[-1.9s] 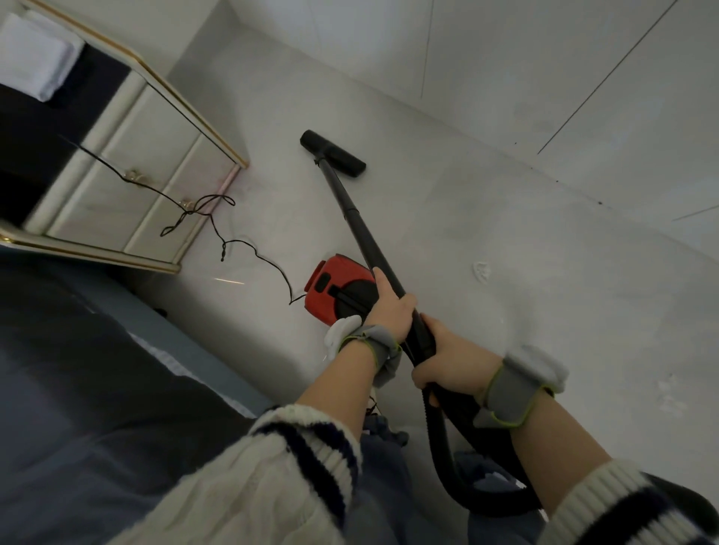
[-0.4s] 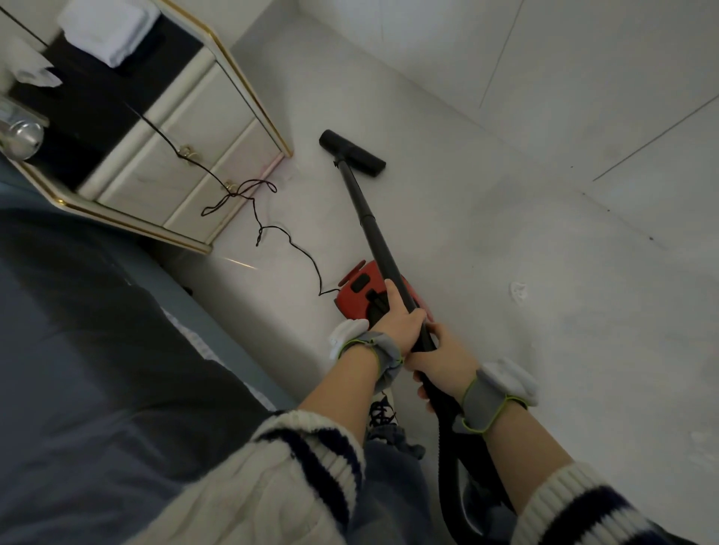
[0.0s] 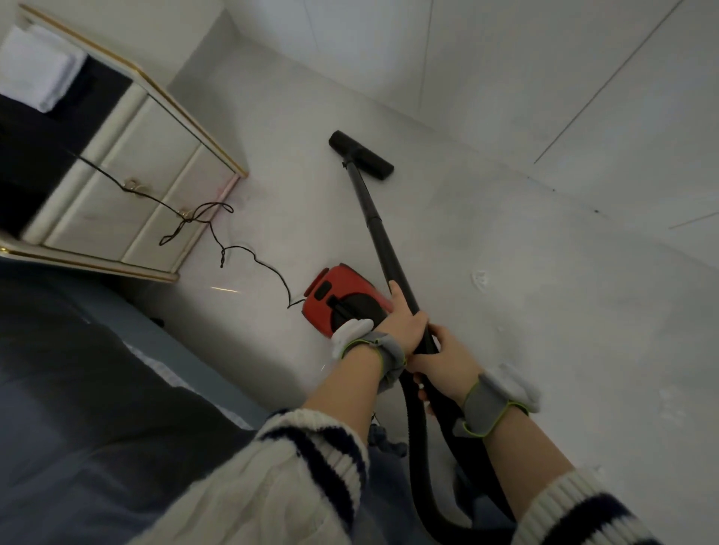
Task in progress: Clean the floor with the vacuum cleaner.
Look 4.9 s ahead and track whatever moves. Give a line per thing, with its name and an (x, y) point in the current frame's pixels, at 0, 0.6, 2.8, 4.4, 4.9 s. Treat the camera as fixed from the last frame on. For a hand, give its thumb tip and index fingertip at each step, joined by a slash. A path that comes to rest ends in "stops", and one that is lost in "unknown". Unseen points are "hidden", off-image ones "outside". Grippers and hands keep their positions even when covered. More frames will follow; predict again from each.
black vacuum wand with floor head: (380, 238) (467, 243) (339, 239) (286, 242) (277, 248)
red vacuum cleaner canister: (343, 301) (343, 301) (343, 324) hidden (327, 326)
left hand: (422, 312)/(389, 279) (503, 328)/(465, 287) (338, 332)/(323, 331) unknown
right hand: (408, 361)/(413, 322) (488, 382)/(485, 344) (368, 279)/(362, 247) (320, 246)/(311, 233) (319, 256)/(303, 238)

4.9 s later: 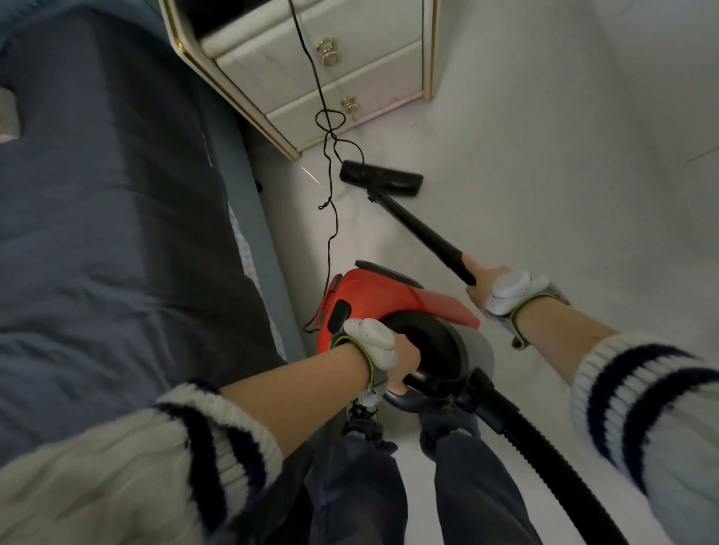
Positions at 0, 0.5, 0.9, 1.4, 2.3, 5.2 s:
black vacuum wand with floor head: (433, 240) (412, 252) (380, 298) (426, 268) (409, 311) (610, 321)
red vacuum cleaner canister: (404, 320) (392, 342) (384, 374) (385, 373) (402, 395) (485, 323)
left hand: (405, 370)/(397, 370) (385, 403)/(368, 398) (377, 437)/(351, 431) (382, 434)/(367, 428) (396, 457)/(370, 450) (446, 338)/(447, 330)
right hand: (472, 285)/(466, 248) (449, 284)/(443, 254) (417, 319)/(416, 304) (458, 299)/(453, 282) (453, 314)/(456, 304) (608, 374)/(618, 348)

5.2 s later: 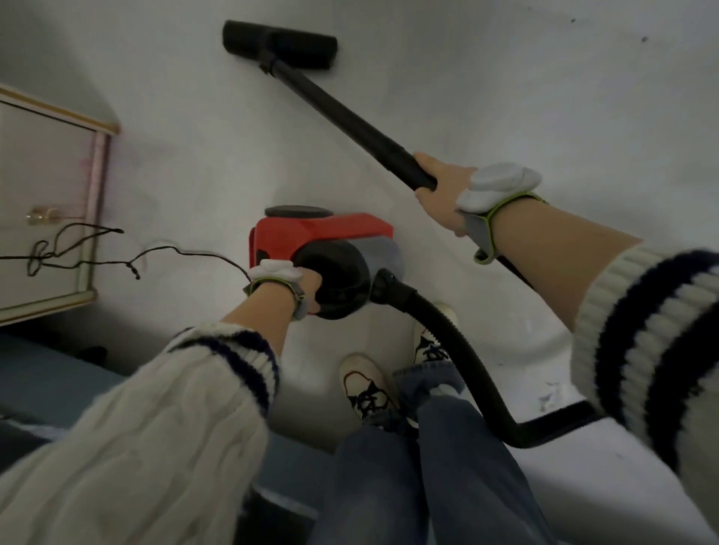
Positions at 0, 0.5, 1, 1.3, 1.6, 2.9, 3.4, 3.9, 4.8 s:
black vacuum wand with floor head: (371, 139) (379, 139) (386, 146) (368, 155) (475, 211) outside outside outside (603, 196)
red vacuum cleaner canister: (326, 256) (351, 296) stops
left hand: (317, 305)/(310, 298) (402, 215)/(393, 224) (445, 205)/(419, 212) (429, 242)/(409, 245) (500, 316)/(474, 294) (704, 429)/(682, 407) outside (703, 162)/(681, 160) (508, 187)/(505, 196)
right hand: (425, 185)/(413, 151) (433, 190)/(426, 154) (447, 226)/(442, 215) (413, 248)/(412, 243) (488, 328)/(472, 315) (694, 486)/outside outside (706, 117)/outside (464, 143)/(504, 189)

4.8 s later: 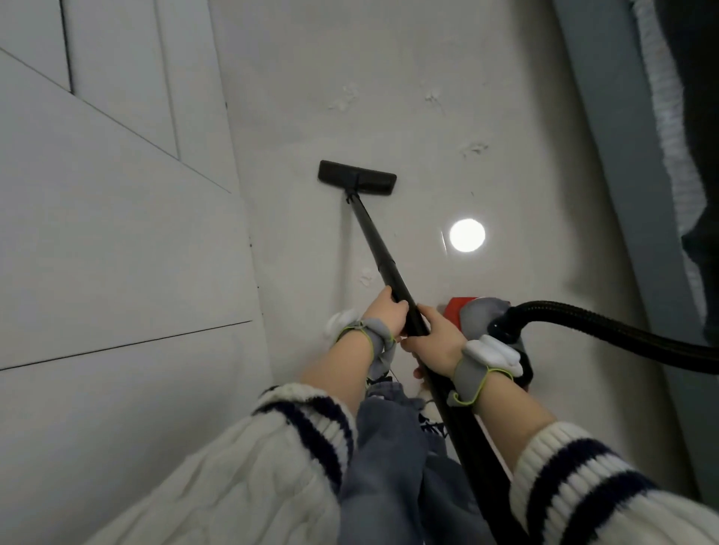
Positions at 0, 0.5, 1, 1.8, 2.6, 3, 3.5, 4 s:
black vacuum wand with floor head: (386, 265) (354, 269) (325, 245) (440, 178) (472, 161) (445, 130) (496, 132) (541, 153)
left hand: (403, 305)/(402, 298) (363, 310)/(369, 298) (333, 291)/(333, 275) (449, 242)/(439, 227) (467, 221)/(462, 209) (448, 178)/(440, 169) (492, 181)/(479, 171) (529, 203)/(518, 194)
right hand: (407, 343)/(407, 308) (363, 347)/(371, 299) (313, 317)/(330, 279) (438, 251)/(445, 219) (459, 233)/(470, 201) (442, 189)/(450, 164) (486, 195)/(494, 170) (528, 204)/(535, 186)

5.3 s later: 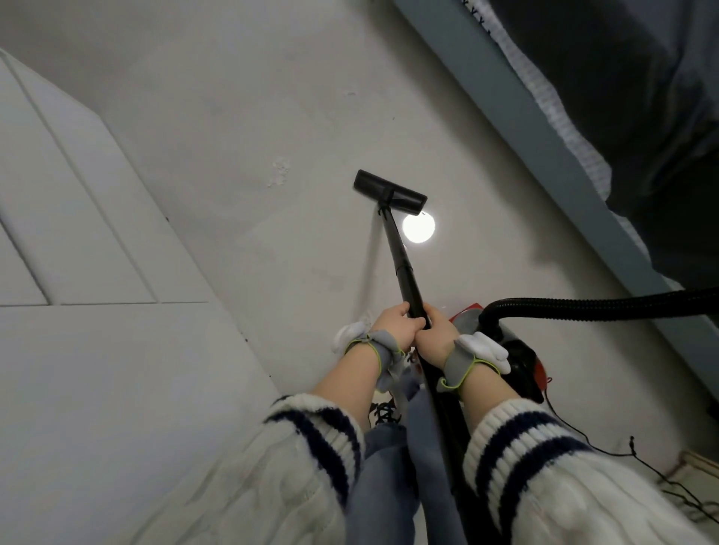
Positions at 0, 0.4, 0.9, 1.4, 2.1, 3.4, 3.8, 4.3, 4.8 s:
black vacuum wand with floor head: (403, 270) (407, 268) (464, 278) (590, 286) (593, 320) (568, 382) (642, 389) (633, 407) (533, 419)
left hand: (421, 321)/(405, 303) (421, 322)/(418, 307) (479, 333)/(464, 317) (596, 343)/(575, 331) (597, 380)/(571, 357) (583, 449)/(557, 423) (648, 449)/(623, 426) (646, 470)/(610, 435) (559, 484)/(536, 455)
right hand: (416, 329)/(414, 303) (419, 332)/(415, 305) (477, 347)/(466, 312) (593, 352)/(584, 317) (590, 386)/(592, 352) (577, 461)/(569, 415) (660, 464)/(643, 422) (645, 483)/(639, 439) (543, 490)/(540, 444)

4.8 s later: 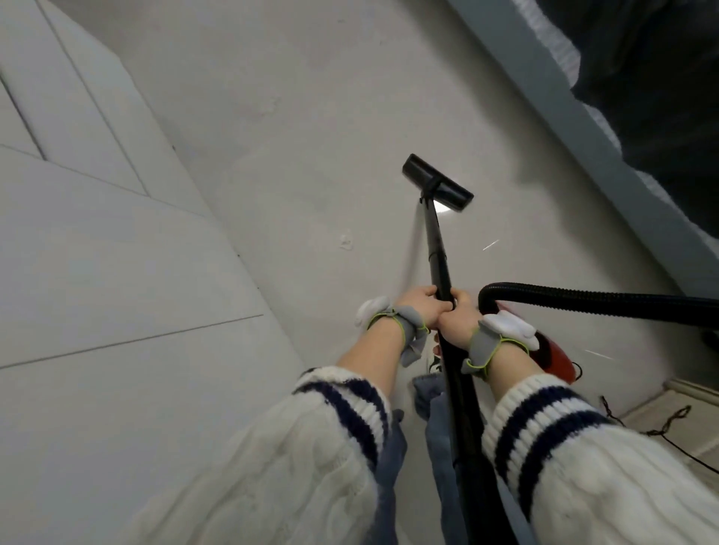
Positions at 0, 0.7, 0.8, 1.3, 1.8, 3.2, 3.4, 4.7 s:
black vacuum wand with floor head: (437, 256) (324, 274) (324, 276) (310, 276) (328, 264) (242, 234) (231, 207) (251, 294)
left hand: (447, 304)/(441, 292) (341, 319)/(338, 305) (339, 320)/(339, 308) (328, 320)/(328, 301) (351, 299)/(338, 287) (267, 262)/(263, 260) (259, 227)/(253, 231) (285, 317)/(280, 303)
right hand: (439, 316)/(450, 288) (340, 328)/(344, 304) (340, 329)/(344, 305) (320, 333)/(328, 311) (340, 320)/(345, 305) (252, 271)/(259, 255) (245, 236)/(251, 223) (268, 340)/(275, 322)

